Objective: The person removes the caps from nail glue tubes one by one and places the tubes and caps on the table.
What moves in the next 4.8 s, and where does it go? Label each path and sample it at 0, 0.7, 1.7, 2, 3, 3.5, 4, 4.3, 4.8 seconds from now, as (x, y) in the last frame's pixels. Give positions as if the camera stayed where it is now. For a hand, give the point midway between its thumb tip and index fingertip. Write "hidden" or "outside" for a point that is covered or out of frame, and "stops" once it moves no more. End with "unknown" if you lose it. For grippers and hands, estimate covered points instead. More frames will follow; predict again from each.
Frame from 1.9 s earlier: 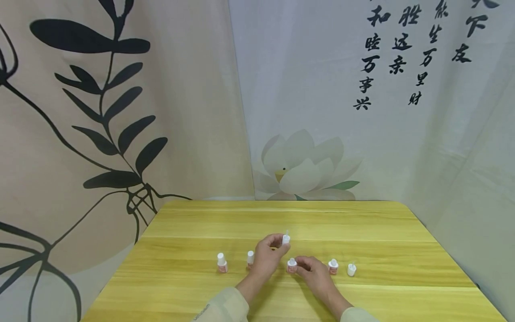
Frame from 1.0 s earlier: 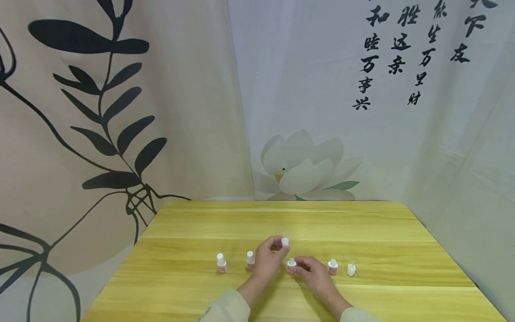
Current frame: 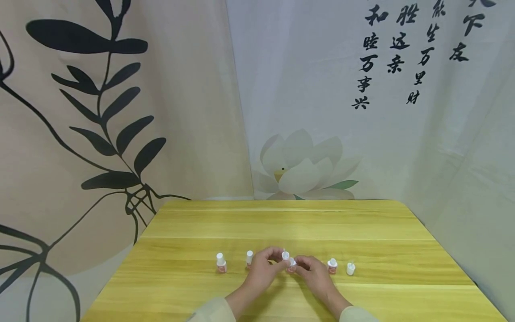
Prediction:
white nail glue brush cap: (286, 256) (285, 271) (291, 283) (291, 284) stops
left hand: (284, 257) (283, 274) (288, 285) stops

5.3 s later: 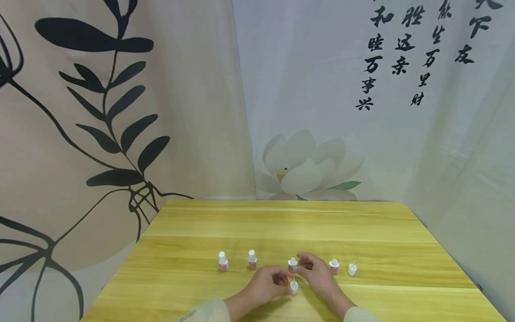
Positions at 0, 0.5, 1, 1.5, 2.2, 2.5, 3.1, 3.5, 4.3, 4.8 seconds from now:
left hand: (288, 283) (274, 271) (257, 246) (227, 235) (211, 244) (212, 247) (216, 251) (218, 252) stops
right hand: (289, 261) (292, 249) (283, 237) (257, 239) (225, 266) (223, 269) (221, 264) stops

